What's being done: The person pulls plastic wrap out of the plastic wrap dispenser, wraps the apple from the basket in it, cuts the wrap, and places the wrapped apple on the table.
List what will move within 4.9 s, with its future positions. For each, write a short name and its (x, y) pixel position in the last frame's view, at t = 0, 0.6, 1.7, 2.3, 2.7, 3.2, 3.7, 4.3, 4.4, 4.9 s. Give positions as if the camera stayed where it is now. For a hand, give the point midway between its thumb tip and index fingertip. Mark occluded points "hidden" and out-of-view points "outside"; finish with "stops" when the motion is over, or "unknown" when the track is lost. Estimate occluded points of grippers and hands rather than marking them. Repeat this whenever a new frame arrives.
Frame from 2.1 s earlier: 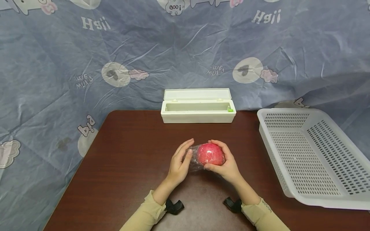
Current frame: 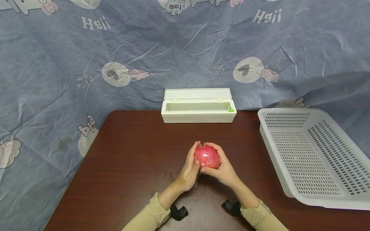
red apple in plastic wrap: (206, 158) (209, 156) (205, 154) (205, 154) (205, 154) (207, 157) (213, 152) (214, 152) (214, 152) (211, 154)
left hand: (203, 151) (209, 159) (203, 156) (203, 156) (204, 156) (207, 159) (204, 157) (196, 158) (197, 159) (202, 154)
right hand: (207, 157) (212, 153) (220, 157) (223, 162) (219, 158) (215, 156) (220, 151) (221, 150) (221, 151) (219, 153)

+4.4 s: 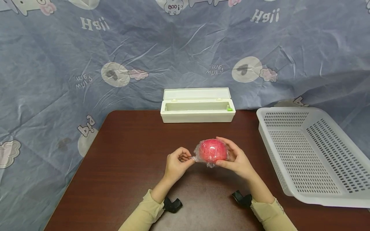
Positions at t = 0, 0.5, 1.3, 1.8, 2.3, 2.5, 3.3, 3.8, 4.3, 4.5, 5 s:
red apple in plastic wrap: (213, 151) (210, 153) (207, 153) (206, 152) (206, 150) (207, 149) (204, 147) (204, 148) (203, 152) (203, 153) (202, 155)
left hand: (196, 158) (201, 153) (204, 152) (202, 151) (203, 151) (203, 152) (198, 149) (199, 149) (199, 151) (199, 153) (199, 154)
right hand: (220, 150) (218, 152) (214, 152) (214, 151) (216, 152) (216, 150) (218, 148) (217, 149) (215, 151) (214, 154) (214, 156)

